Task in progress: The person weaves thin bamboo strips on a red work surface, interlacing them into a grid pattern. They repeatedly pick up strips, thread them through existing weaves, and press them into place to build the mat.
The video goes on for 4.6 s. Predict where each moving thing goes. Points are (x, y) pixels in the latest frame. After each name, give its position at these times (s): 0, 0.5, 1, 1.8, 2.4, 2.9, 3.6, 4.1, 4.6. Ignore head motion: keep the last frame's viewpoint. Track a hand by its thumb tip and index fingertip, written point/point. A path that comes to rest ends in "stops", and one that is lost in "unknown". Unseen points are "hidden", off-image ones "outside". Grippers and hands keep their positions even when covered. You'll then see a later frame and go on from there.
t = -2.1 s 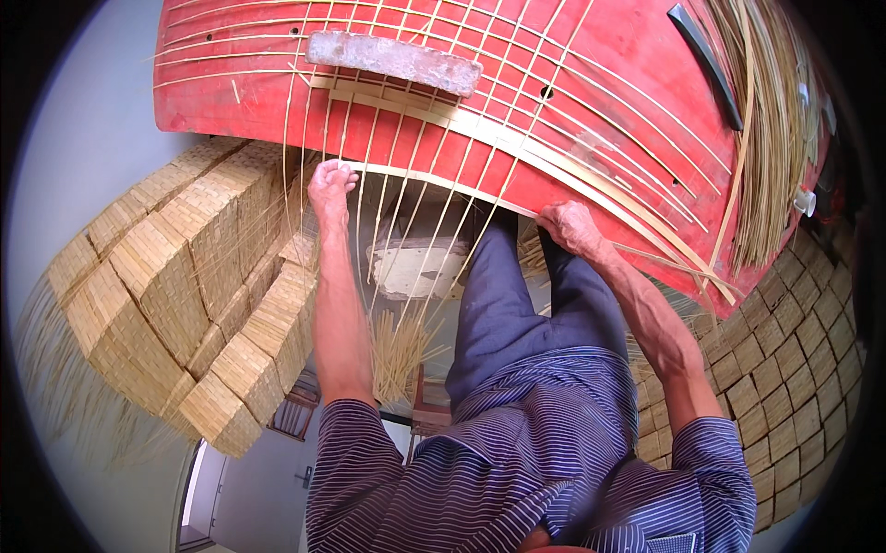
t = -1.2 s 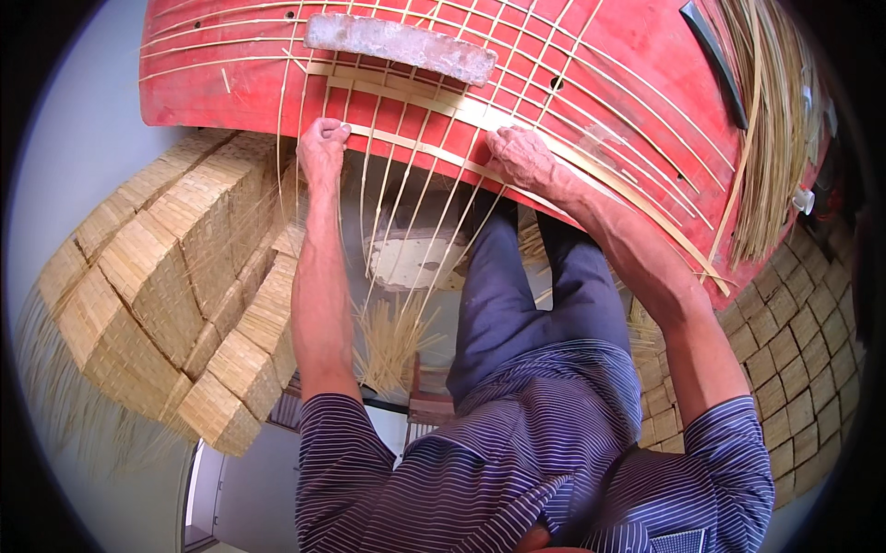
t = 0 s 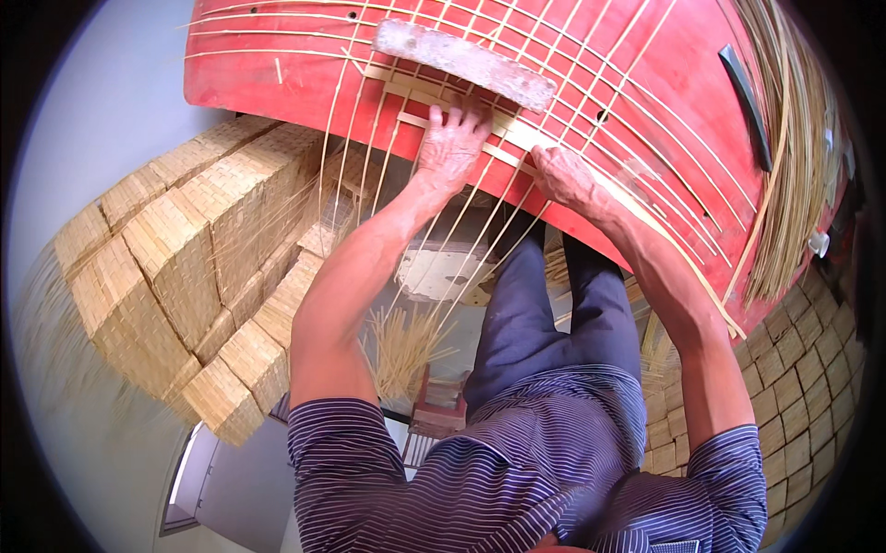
wide flat bamboo strip: (561, 185) (560, 169) (559, 168) (553, 156) (571, 167) (568, 166) (570, 166) (570, 169) (583, 190)
left hand: (471, 141)/(483, 111) (477, 137)/(486, 119) (473, 134)/(481, 116) (432, 124)/(428, 125) (415, 114)/(415, 97) (414, 102)/(433, 79) (451, 139)/(447, 138) (447, 138)/(445, 137) (471, 163)/(461, 160)
right hand: (539, 166)/(543, 160) (548, 166)/(545, 156) (540, 159)/(546, 155) (455, 98)/(474, 114) (500, 144)/(502, 125) (500, 142)/(504, 113) (468, 116)/(485, 123) (468, 115)/(482, 126) (584, 183)/(586, 190)

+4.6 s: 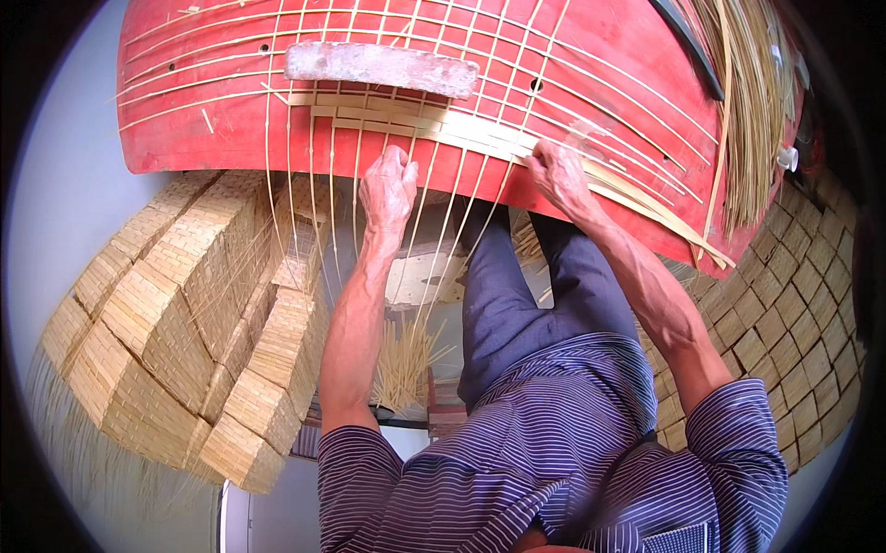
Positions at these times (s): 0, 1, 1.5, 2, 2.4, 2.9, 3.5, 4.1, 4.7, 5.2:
wide flat bamboo strip: (533, 165) (529, 165) (541, 168) (556, 176) (560, 176) (556, 177) (552, 183) (541, 189) (543, 194) (577, 186)
left hand: (413, 165)/(403, 165) (411, 144)/(406, 148) (434, 159)/(423, 158) (502, 173)/(491, 166) (498, 160)/(482, 159) (495, 155)/(474, 153) (493, 155)/(474, 151) (495, 152)/(478, 148) (487, 150)/(477, 147) (538, 175)/(524, 171)
right hand: (533, 157)/(537, 163) (425, 110)/(437, 105) (561, 156)/(565, 163) (614, 213)/(620, 197) (620, 211)/(625, 202) (611, 210)/(620, 208) (560, 187)/(562, 191) (515, 172)/(509, 186) (501, 164)/(505, 183) (614, 209)/(618, 212)

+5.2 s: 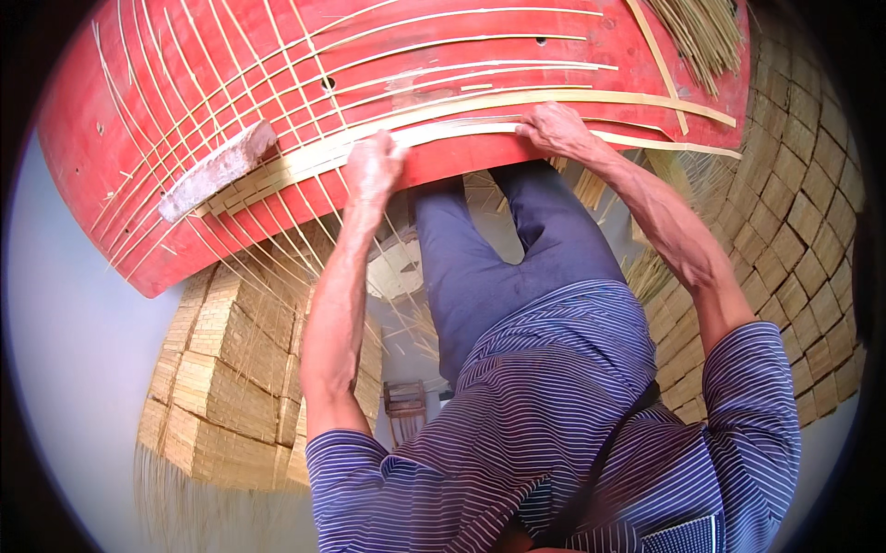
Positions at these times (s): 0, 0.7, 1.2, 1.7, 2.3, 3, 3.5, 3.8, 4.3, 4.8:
wide flat bamboo strip: (457, 131) (461, 122) (463, 122) (462, 133) (452, 151) (527, 115) stops
left hand: (405, 148)/(391, 152) (447, 124)/(436, 132) (451, 126)/(438, 123) (448, 126)/(433, 126) (439, 127)/(431, 129) (447, 124)/(426, 137) stops
right hand: (520, 129)/(532, 129) (509, 116)/(516, 114) (507, 124)/(515, 129) (457, 131)/(468, 145) (431, 141)/(431, 145) (660, 134)/(661, 137) (647, 113)/(648, 114) (648, 113)/(648, 114) (646, 112)/(643, 114) (641, 110)/(640, 111)

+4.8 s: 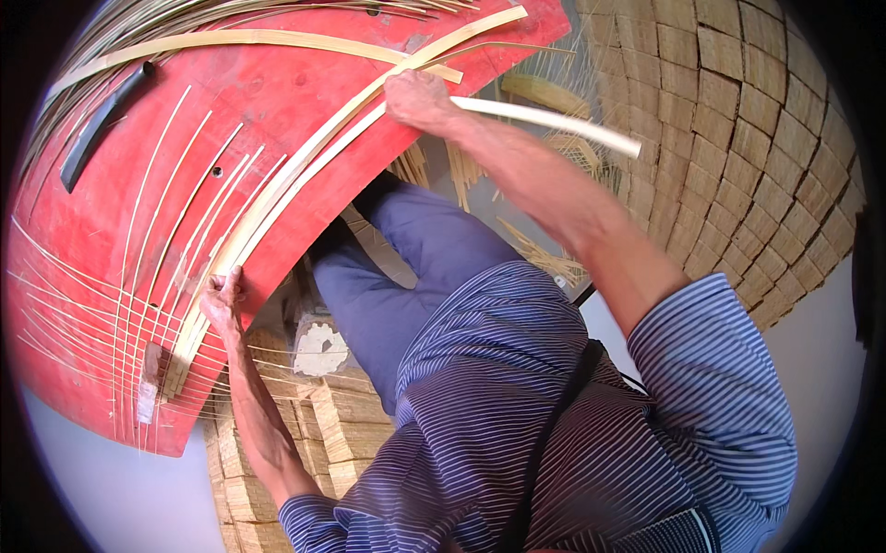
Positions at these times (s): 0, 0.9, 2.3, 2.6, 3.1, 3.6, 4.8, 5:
wide flat bamboo strip: (298, 187) (313, 176) (279, 222) (250, 238) stops
wide flat bamboo strip: (228, 37) (228, 37) (156, 56) (133, 26) (213, 239) (214, 339) (245, 331) (245, 337)
left hand: (235, 265)/(230, 286) (235, 269)/(229, 289) (243, 270)/(237, 284) (252, 251)/(240, 263) (258, 267)/(246, 265) (225, 333)/(233, 324) (255, 350)/(244, 357) (243, 360)/(233, 363)
right hand: (394, 100)/(399, 97) (483, 43)/(490, 41) (300, 53)/(293, 37) (301, 4)/outside (262, 124)/(244, 103) (252, 292)/(266, 283) (277, 279)/(289, 267) (270, 300)/(283, 290)

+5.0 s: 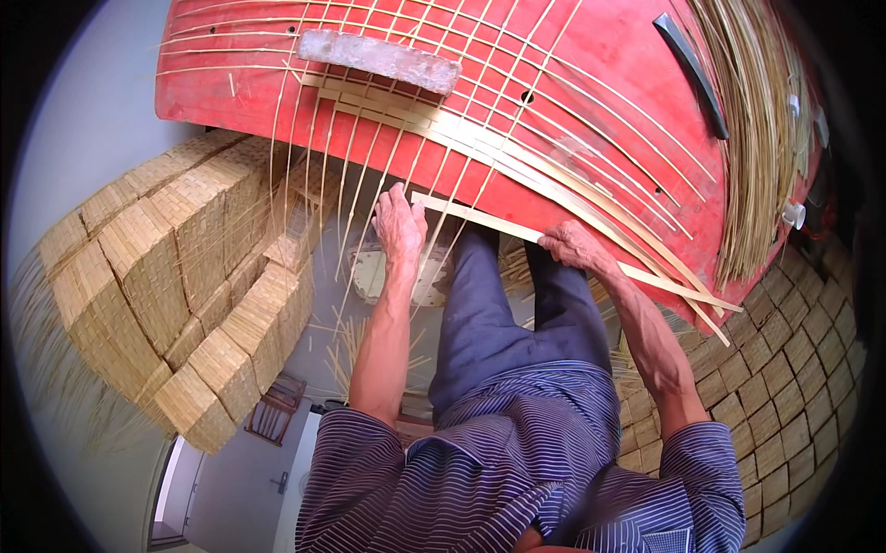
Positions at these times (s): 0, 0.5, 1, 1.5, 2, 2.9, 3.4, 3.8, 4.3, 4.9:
wide flat bamboo strip: (574, 250) (547, 243) (536, 231) (532, 209) (516, 202) (513, 187) (520, 191) (540, 198) stops
left hand: (418, 204)/(401, 189) (375, 199)/(372, 194) (356, 184)/(350, 182) (353, 145)/(350, 142) (352, 140)/(350, 136) (417, 144)/(425, 119) (412, 145)/(422, 123) (479, 170)/(467, 162) stops
right hand: (543, 240)/(553, 250) (518, 234)/(522, 237) (524, 228)/(529, 235) (518, 207)/(532, 207) (451, 163)/(453, 153) (459, 161)/(456, 146) (480, 172)/(488, 157) (556, 216)/(562, 203) (553, 205)/(559, 203) (534, 206)/(541, 212)

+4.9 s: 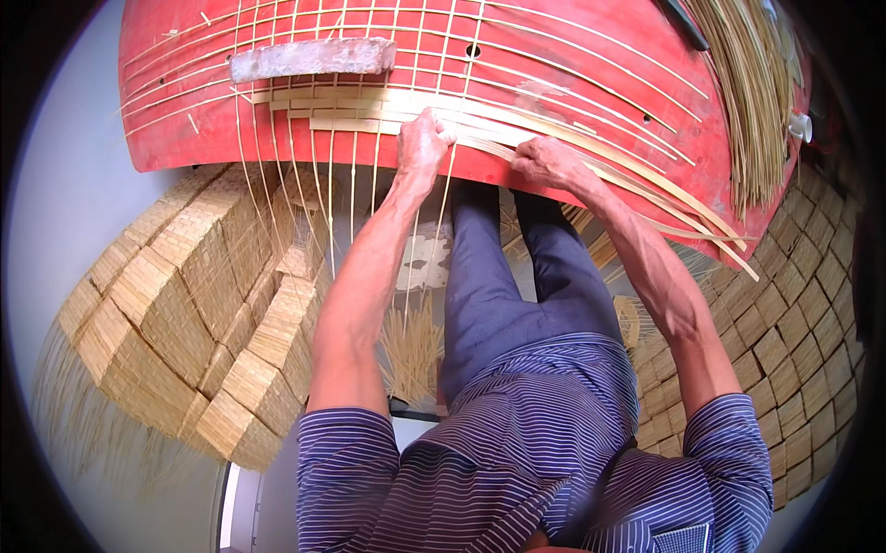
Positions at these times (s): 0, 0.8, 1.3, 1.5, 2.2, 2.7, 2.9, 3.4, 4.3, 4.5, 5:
wide flat bamboo strip: (515, 156) (514, 189) (513, 198) (514, 199) (512, 155) (511, 151) (524, 153) (537, 156) (541, 162) stops
left hand: (453, 133)/(440, 127) (448, 122)/(442, 131) (448, 131)/(439, 131) (450, 134)/(437, 134) (446, 147)/(432, 132) (444, 148)/(433, 134) (492, 157)/(482, 148) (536, 159)/(523, 142) stops
right hand: (516, 162)/(526, 167) (460, 154)/(456, 165) (451, 146)/(446, 159) (452, 145)/(445, 158) (533, 162)/(542, 175) (575, 173)/(583, 179) (575, 174)/(582, 179) (570, 173)/(578, 177) (558, 169)/(568, 176) (555, 169)/(566, 175) (568, 174)/(577, 180)

